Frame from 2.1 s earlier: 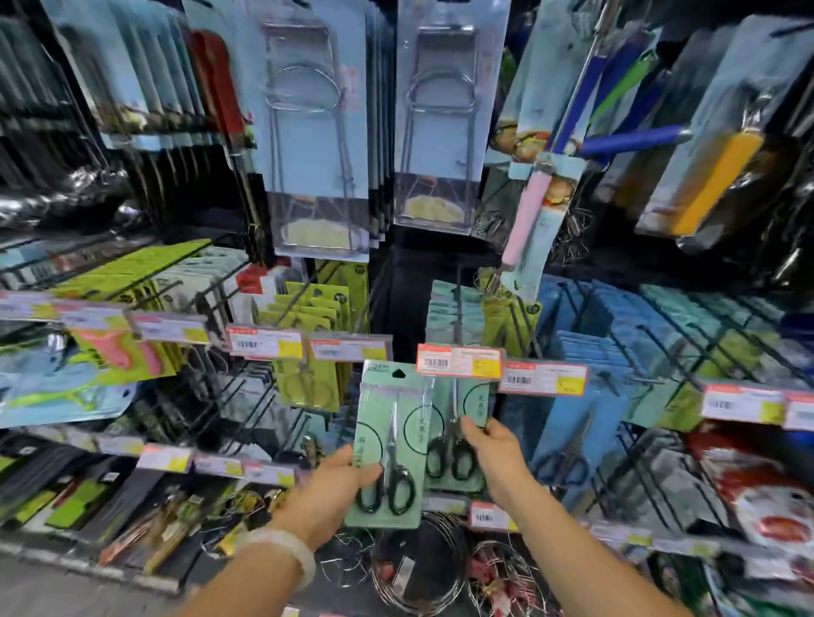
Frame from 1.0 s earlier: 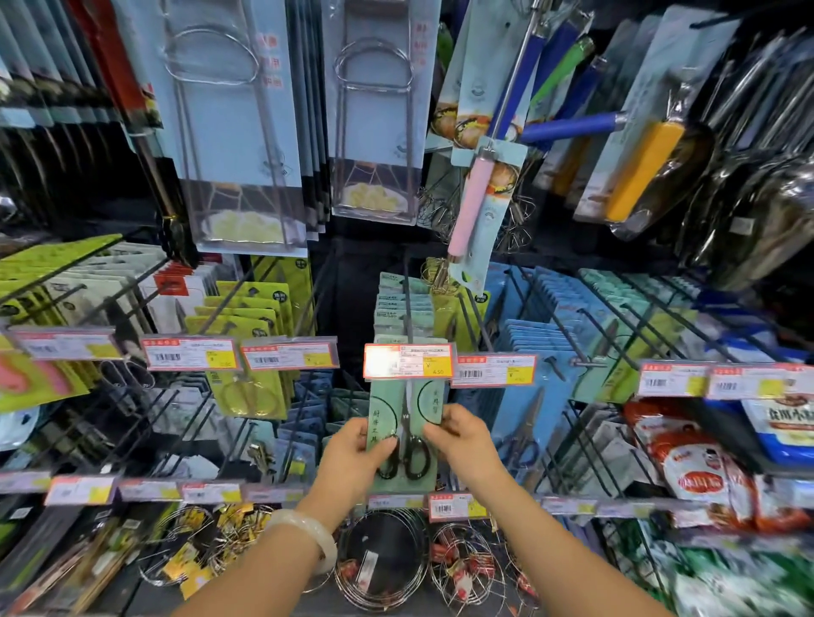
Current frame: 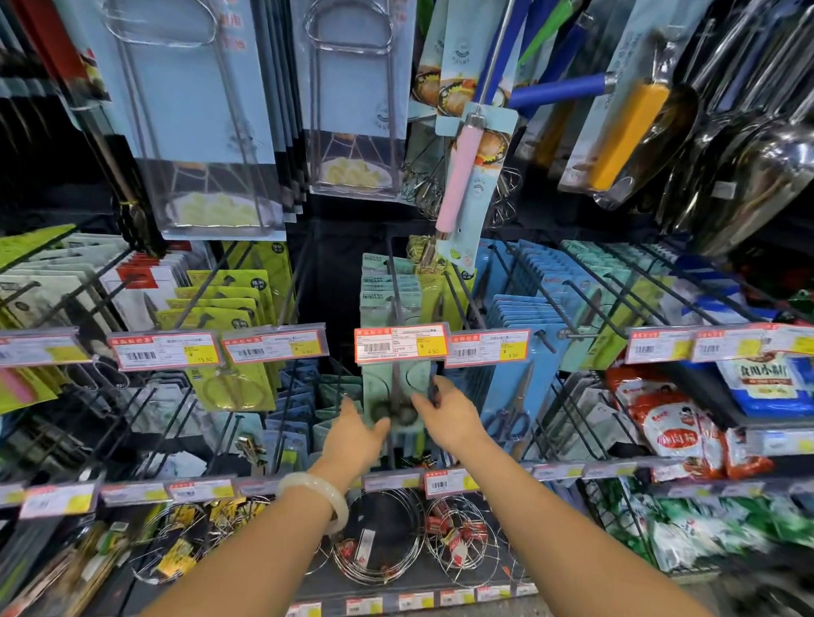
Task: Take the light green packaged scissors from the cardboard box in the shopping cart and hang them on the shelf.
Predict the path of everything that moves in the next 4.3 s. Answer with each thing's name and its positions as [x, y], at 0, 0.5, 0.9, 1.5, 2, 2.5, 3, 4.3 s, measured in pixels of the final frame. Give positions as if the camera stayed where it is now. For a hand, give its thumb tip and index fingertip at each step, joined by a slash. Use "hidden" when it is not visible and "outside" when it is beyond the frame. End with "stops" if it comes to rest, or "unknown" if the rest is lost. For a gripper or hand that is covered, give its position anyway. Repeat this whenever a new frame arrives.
light green packaged scissors: [397, 384] [391, 343] stops
left hand: [386, 415]/[348, 395] [571, 485]/[567, 445] outside outside outside outside outside outside
right hand: [413, 393]/[424, 384] [605, 494]/[621, 480] outside outside outside outside outside outside

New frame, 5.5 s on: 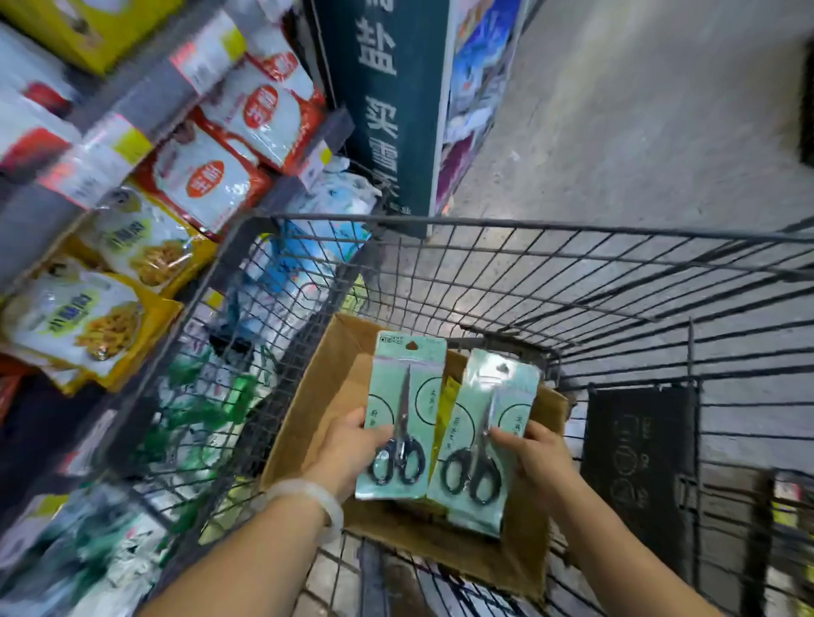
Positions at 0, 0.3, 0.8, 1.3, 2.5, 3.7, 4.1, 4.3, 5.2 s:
light green packaged scissors: [402, 415] [272, 425] hidden hidden hidden hidden hidden hidden hidden
light green packaged scissors: [483, 436] [367, 422] hidden hidden hidden hidden hidden hidden hidden
left hand: [389, 429]/[394, 419] [255, 448]/[262, 428] unknown
right hand: [487, 433]/[491, 424] [376, 420]/[373, 404] unknown

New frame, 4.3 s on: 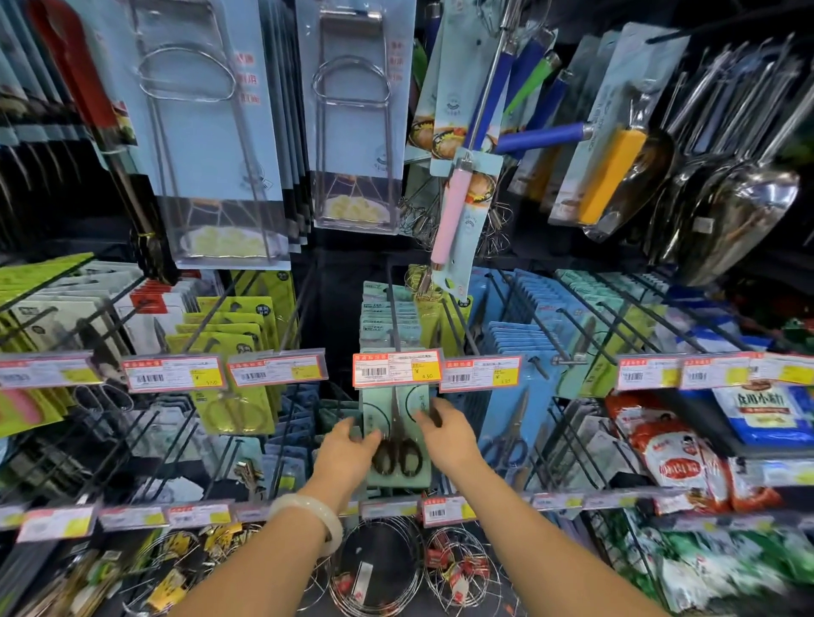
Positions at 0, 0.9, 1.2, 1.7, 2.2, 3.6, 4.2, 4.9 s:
left hand: [379, 429]/[354, 417] outside outside outside outside outside outside outside
right hand: [417, 408]/[421, 397] outside outside outside outside outside outside outside

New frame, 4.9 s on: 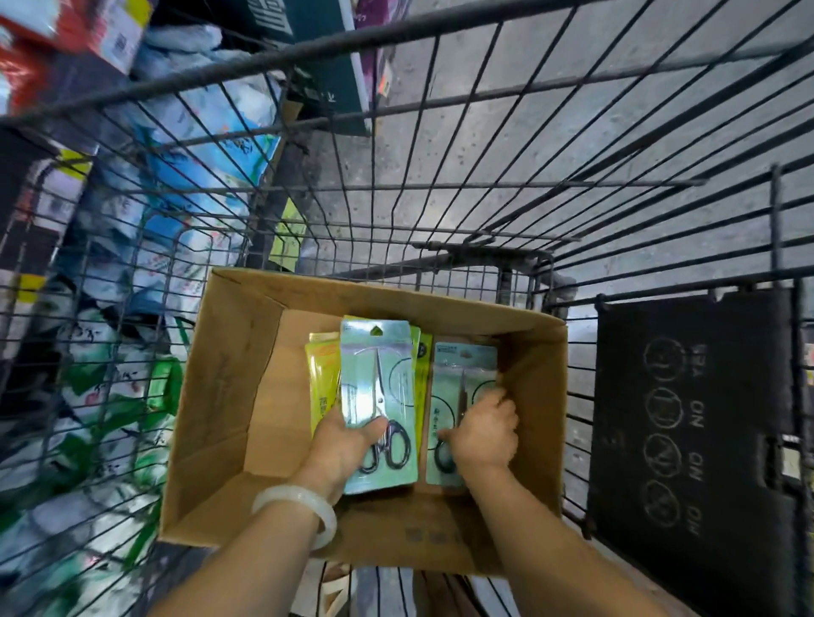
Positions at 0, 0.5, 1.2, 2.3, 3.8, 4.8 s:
light green packaged scissors: [378, 405] [359, 401] outside hidden hidden hidden
light green packaged scissors: [459, 411] [460, 409] outside hidden hidden hidden
left hand: [385, 417]/[368, 405] [359, 422]/[356, 409] outside unknown
right hand: [441, 427]/[498, 391] [467, 405]/[467, 396] outside unknown

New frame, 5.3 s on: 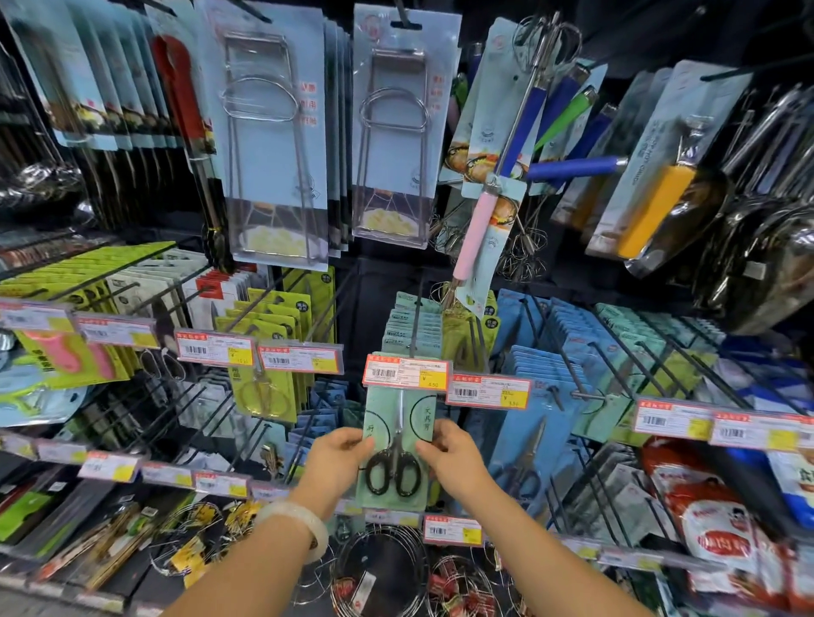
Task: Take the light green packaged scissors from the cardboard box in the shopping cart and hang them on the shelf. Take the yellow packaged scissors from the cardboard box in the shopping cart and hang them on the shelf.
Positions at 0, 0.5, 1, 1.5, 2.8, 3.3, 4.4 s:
light green packaged scissors: [397, 440] [402, 434] [402, 393] hidden hidden hidden hidden
left hand: [371, 440]/[368, 437] [378, 431]/[369, 433] [475, 532]/[468, 485] outside outside outside outside
right hand: [415, 441]/[416, 430] [417, 433]/[420, 421] [502, 551]/[517, 527] outside outside outside outside

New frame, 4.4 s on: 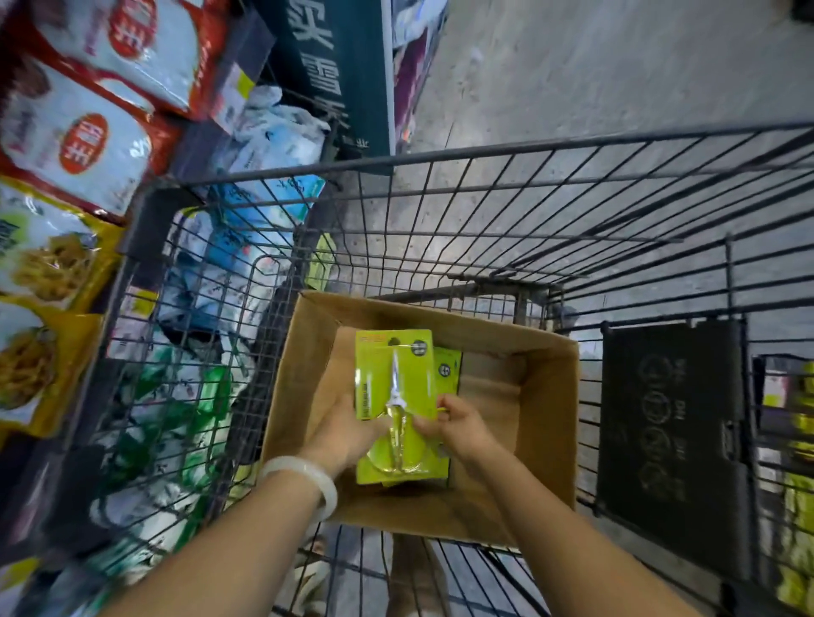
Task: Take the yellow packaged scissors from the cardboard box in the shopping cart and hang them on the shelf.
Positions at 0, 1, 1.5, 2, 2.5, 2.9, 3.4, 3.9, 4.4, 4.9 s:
yellow packaged scissors: [394, 406] [356, 416] [314, 398] outside hidden hidden hidden hidden hidden hidden
yellow packaged scissors: [443, 394] [442, 417] [402, 381] outside hidden hidden hidden hidden hidden hidden
left hand: [388, 420]/[373, 401] [353, 437]/[335, 395] [305, 423]/[301, 407] outside unknown
right hand: [413, 426]/[423, 414] [435, 434]/[479, 413] [411, 415]/[408, 398] outside unknown

